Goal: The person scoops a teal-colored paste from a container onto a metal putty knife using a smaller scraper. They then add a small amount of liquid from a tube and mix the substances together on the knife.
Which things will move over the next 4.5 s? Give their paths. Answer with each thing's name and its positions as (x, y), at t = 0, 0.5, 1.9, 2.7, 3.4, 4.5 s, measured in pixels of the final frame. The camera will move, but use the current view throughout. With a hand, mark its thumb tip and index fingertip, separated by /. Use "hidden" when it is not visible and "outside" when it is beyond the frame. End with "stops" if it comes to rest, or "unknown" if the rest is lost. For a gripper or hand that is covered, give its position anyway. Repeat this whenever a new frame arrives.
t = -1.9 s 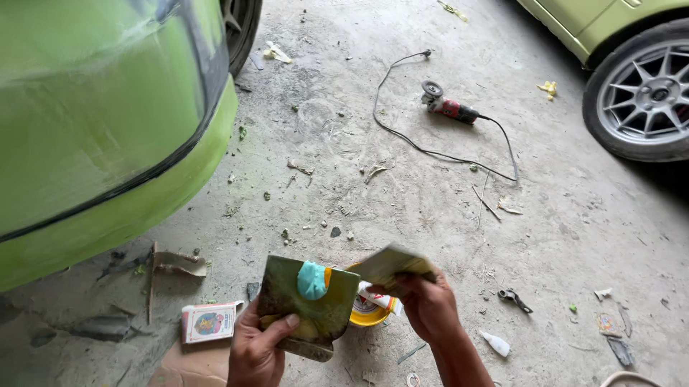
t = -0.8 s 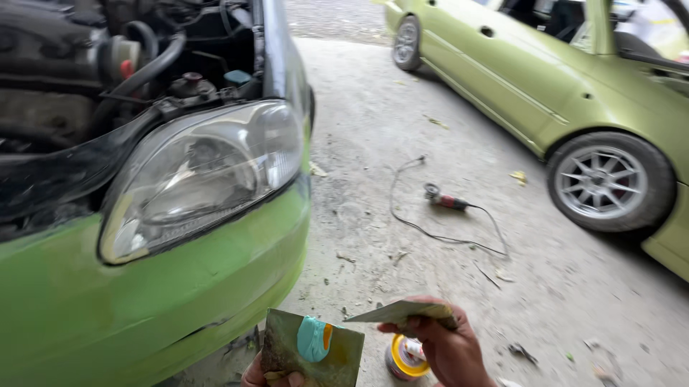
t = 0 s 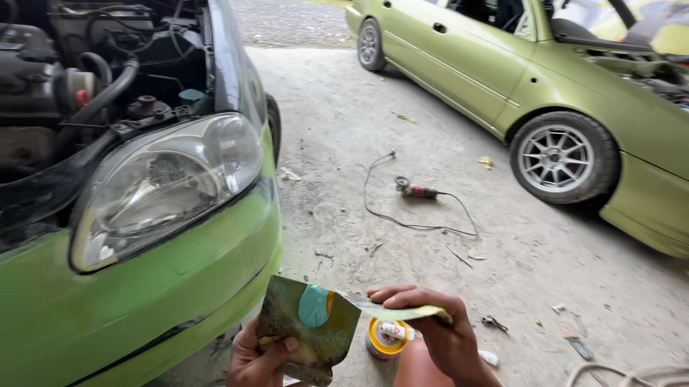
large dark metal putty knife: (306, 327) (301, 331) (369, 352) outside (299, 384) (331, 369)
smaller scraper with yellowish grip: (401, 311) (389, 280) (399, 302) (342, 324) (354, 361) (358, 349)
left hand: (292, 340)/(284, 309) (289, 345)/(270, 315) (358, 362)/(351, 323) (299, 378)/outside (289, 370)/(308, 353) outside/(314, 353)
right hand: (410, 313)/(389, 306) (402, 294)/(394, 280) (395, 288)/(393, 272) (349, 314)/(350, 290) (364, 351)/(363, 313) (353, 343)/(356, 334)

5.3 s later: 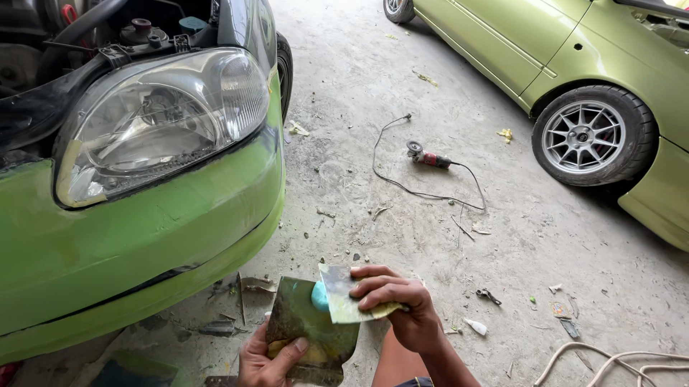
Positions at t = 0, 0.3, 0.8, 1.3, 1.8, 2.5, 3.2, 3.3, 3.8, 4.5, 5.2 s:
large dark metal putty knife: (312, 326) (313, 334) (294, 333) (290, 330) (297, 328) (328, 322) (334, 325) (332, 329) (287, 345) (285, 331) (314, 341)
smaller scraper with yellowish grip: (358, 295) (361, 290) (366, 287) (379, 293) (385, 299) (414, 318) (379, 305) (371, 300) (363, 282) (376, 303) (368, 297)
left hand: (303, 343)/(287, 314) (302, 356)/(285, 324) (282, 347)/(265, 324) (272, 346)/(262, 313) (281, 340)/(276, 309) (311, 336)/(319, 310) (316, 341)/(310, 299) (316, 343)/(308, 303) (278, 346)/(294, 346) (276, 347)/(258, 317) (305, 358)/(299, 333)
right hand: (378, 303)/(362, 311) (377, 296)/(358, 291) (380, 299)/(379, 279) (377, 298)/(370, 293) (392, 303)/(386, 296) (395, 304)/(372, 285) (368, 293)/(353, 282) (365, 288)/(356, 276) (371, 276)/(372, 263) (380, 300)/(381, 292) (376, 301)/(376, 283)

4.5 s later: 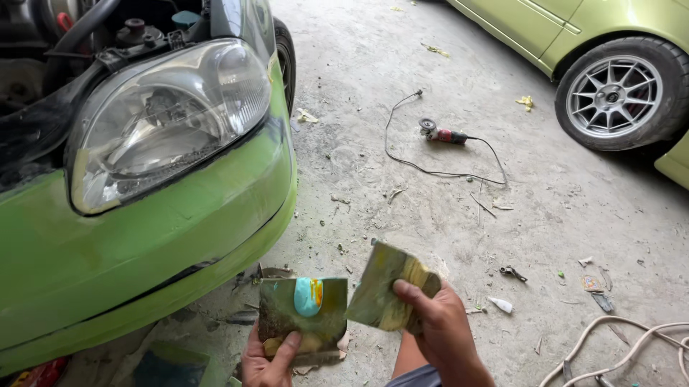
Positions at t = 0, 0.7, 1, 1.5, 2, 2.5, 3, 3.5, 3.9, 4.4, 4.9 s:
large dark metal putty knife: (304, 318) (333, 326) (316, 324) (301, 305) (297, 305) (304, 312) (321, 325) (301, 322) (315, 319) (311, 327) (295, 316)
smaller scraper with yellowish grip: (392, 288) (384, 281) (358, 302) (370, 282) (324, 310) (326, 301) (355, 281) (380, 272) (352, 297) (341, 309) (371, 272)
left hand: (295, 334)/(277, 305) (324, 343)/(317, 319) (312, 337)/(305, 304) (304, 325)/(292, 300) (303, 323)/(293, 300) (304, 331)/(288, 308) (307, 341)/(282, 321) (293, 338)/(279, 310) (317, 339)/(303, 308) (308, 343)/(300, 310) (290, 335)/(283, 308)
right hand: (396, 285)/(396, 276) (392, 285)/(391, 267) (385, 312)/(367, 312) (376, 293)/(366, 271) (344, 317)/(318, 308) (339, 307)/(322, 293) (362, 283)/(346, 281) (383, 272)/(383, 278) (349, 292)/(355, 289) (364, 309)/(341, 311) (377, 278)/(360, 262)

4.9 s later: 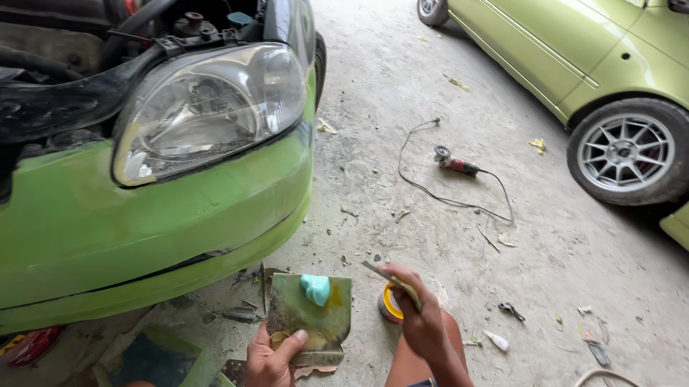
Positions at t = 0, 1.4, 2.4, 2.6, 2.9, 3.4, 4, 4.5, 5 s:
large dark metal putty knife: (310, 316) (319, 327) (314, 320) (322, 321) (333, 327) (324, 331) (304, 310) (300, 310) (314, 288)
smaller scraper with yellowish grip: (392, 283) (365, 299) (371, 306) (368, 307) (360, 311) (358, 310) (359, 298) (327, 311) (322, 291)
left hand: (304, 334)/(298, 307) (315, 340)/(308, 307) (313, 342)/(303, 318) (320, 342)/(306, 302) (330, 349)/(321, 304) (323, 346)/(323, 312) (303, 329)/(295, 305) (293, 309)/(293, 287) (305, 290)/(298, 279)
right hand: (396, 290)/(383, 272) (382, 306)/(361, 306) (375, 301)/(384, 302) (371, 304)/(381, 301) (360, 309)/(360, 306) (377, 321)/(354, 318) (370, 305)/(358, 286) (342, 317)/(328, 293) (314, 306)/(293, 288)

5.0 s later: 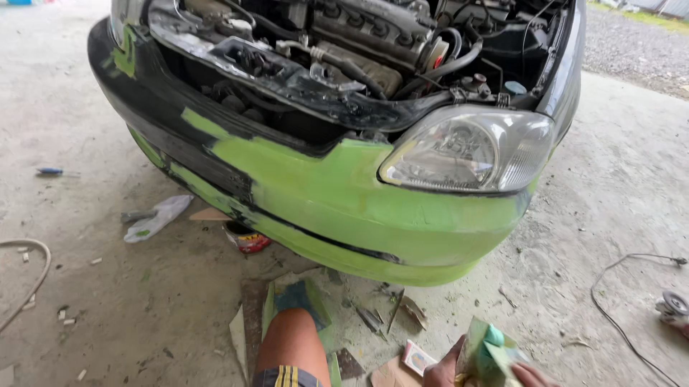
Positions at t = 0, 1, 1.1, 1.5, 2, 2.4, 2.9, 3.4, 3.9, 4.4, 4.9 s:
large dark metal putty knife: (479, 355) (464, 372) (459, 362) outside outside outside (482, 373) (501, 381) outside outside outside
smaller scraper with yellowish grip: (508, 365) outside outside outside outside outside outside outside outside outside outside
left hand: (472, 350)/(465, 335) outside/(454, 359) (455, 383)/(451, 352) outside/(468, 362) outside outside outside/(484, 369) outside/(497, 356) outside/(463, 362) outside/(449, 362) outside/(472, 366)
right hand: (493, 373)/(479, 342) outside outside outside outside outside outside outside/(532, 384) outside outside outside

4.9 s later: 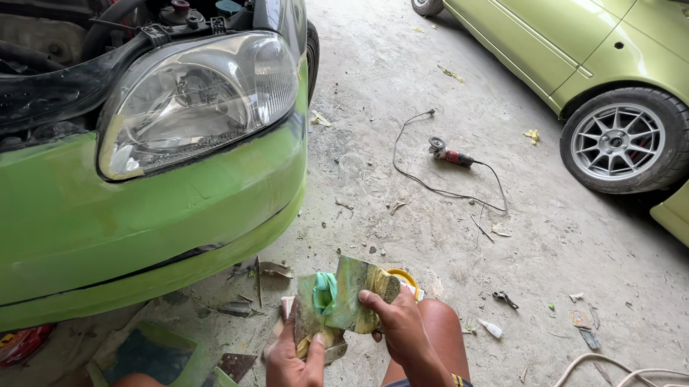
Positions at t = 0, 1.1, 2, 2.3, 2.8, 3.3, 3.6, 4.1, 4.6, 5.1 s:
large dark metal putty knife: (314, 314) (324, 312) (303, 307) (313, 310) (291, 303) (307, 308) (327, 322) (326, 324) (303, 304) (306, 298)
smaller scraper with yellowish grip: (362, 296) (367, 272) (327, 294) (354, 281) (378, 283) (360, 290) (361, 284) (364, 279) (339, 299) (330, 290)
left hand: (318, 337)/(299, 301) (310, 337)/(301, 310) (298, 324)/(291, 301) (305, 331)/(304, 301) (289, 326)/(278, 296) (308, 332)/(297, 305) (328, 340)/(319, 306) (311, 342)/(302, 308) (304, 324)/(296, 295) (303, 326)/(300, 297)
right hand: (362, 293)/(368, 289) (381, 277)/(364, 269) (343, 308)/(321, 288) (369, 292)/(350, 288) (379, 286)/(378, 280) (361, 288)/(363, 287) (367, 286)/(361, 287) (375, 280)/(360, 276) (353, 311)/(333, 294) (358, 310)/(334, 293)

